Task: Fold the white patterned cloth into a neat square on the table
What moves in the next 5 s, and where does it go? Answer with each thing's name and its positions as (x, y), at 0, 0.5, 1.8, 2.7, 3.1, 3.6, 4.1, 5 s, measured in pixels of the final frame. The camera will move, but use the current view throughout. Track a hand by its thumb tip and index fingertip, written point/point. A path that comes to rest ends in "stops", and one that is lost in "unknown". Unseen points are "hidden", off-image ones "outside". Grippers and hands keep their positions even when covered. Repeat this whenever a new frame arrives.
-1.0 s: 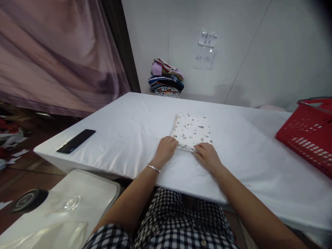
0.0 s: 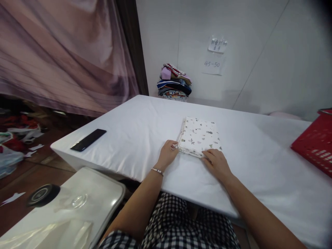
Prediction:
left hand: (176, 149)/(178, 145) (180, 149)/(179, 152) (179, 146)/(178, 151) (178, 146)/(179, 151) (178, 146)/(180, 151) (174, 146)/(175, 148) (175, 148)/(176, 151) (175, 146)/(175, 152)
right hand: (204, 158)/(201, 153) (192, 149)/(189, 148) (184, 149)/(181, 151) (187, 144)/(186, 147) (182, 148)/(181, 148) (185, 146)/(184, 146) (181, 147)/(179, 147) (199, 153)/(196, 153)

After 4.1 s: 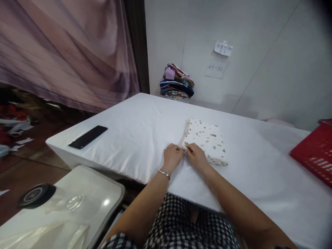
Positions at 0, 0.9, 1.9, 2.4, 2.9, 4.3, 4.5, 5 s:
left hand: (180, 149)/(181, 152) (181, 148)/(180, 153) (181, 149)/(187, 148) (182, 148)/(187, 148) (184, 153)/(188, 147) (187, 152)/(188, 147) (190, 155)/(195, 147) (198, 153)/(200, 149)
right hand: (187, 149)/(185, 149) (206, 156)/(202, 156) (223, 154)/(224, 152) (229, 161)/(228, 153) (225, 162)/(225, 152) (227, 165)/(222, 155) (226, 165)/(217, 156) (221, 160)/(216, 156)

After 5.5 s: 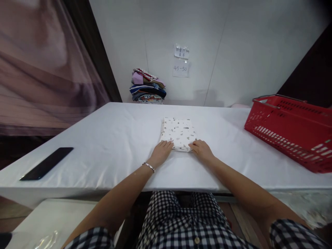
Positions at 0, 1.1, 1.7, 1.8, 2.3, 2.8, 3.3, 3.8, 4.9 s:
white patterned cloth: (178, 133) (178, 133) (178, 133) (178, 134) (177, 131) (178, 131) (177, 135) (178, 137) (196, 146)
left hand: (170, 148)/(173, 145) (173, 149)/(176, 143) (172, 151)/(175, 147) (174, 148)/(176, 145) (175, 142)/(172, 137) (175, 137)/(172, 133) (170, 133)/(168, 129) (170, 133)/(168, 129) (179, 135)/(177, 135)
right hand: (193, 147)/(189, 146) (188, 149)/(185, 147) (189, 150)/(185, 150) (189, 150)/(185, 151) (183, 142)/(182, 144) (175, 146)/(175, 139) (178, 132)/(179, 127) (184, 130)/(186, 125) (204, 137)/(200, 131)

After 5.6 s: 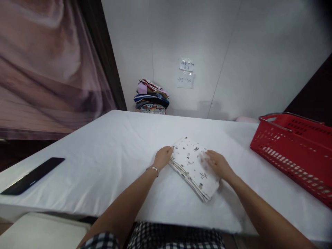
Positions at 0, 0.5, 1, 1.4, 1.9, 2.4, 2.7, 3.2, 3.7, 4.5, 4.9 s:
white patterned cloth: (194, 167) (195, 169) (179, 149) (179, 146) (180, 147) (179, 148) (179, 147) (178, 148) (177, 146) (180, 150) (181, 150)
left hand: (173, 149)/(173, 150) (174, 153)/(170, 152) (160, 144)/(157, 145) (164, 146)/(163, 141) (161, 149)/(161, 146) (169, 158)/(173, 154) (171, 158)/(174, 156) (169, 159)/(173, 158) (178, 156)/(179, 156) (174, 150)/(171, 151) (165, 147)/(162, 144)
right hand: (205, 161)/(203, 155) (212, 160)/(213, 160) (194, 137)/(195, 133) (184, 160)/(184, 153) (202, 151)/(201, 148) (191, 164)/(189, 160) (191, 165)/(189, 161) (192, 164)/(190, 164) (191, 165)/(189, 166) (190, 149)/(194, 145) (192, 149)/(193, 145)

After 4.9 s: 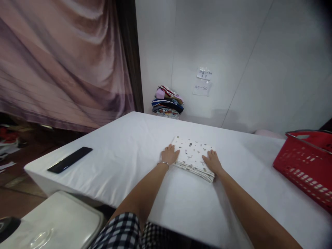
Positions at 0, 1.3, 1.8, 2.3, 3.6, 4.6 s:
white patterned cloth: (193, 156) (199, 163) (200, 163) (200, 163) (199, 162) (203, 161)
left hand: (178, 150)/(175, 147) (179, 165)/(174, 161) (178, 146)/(174, 149) (176, 145)/(173, 145) (180, 160)/(174, 152) (202, 184)/(200, 181)
right hand: (204, 156)/(206, 152) (195, 170)/(195, 161) (196, 169)/(195, 161) (196, 170)/(194, 162) (220, 167)/(224, 163) (223, 173)/(218, 170)

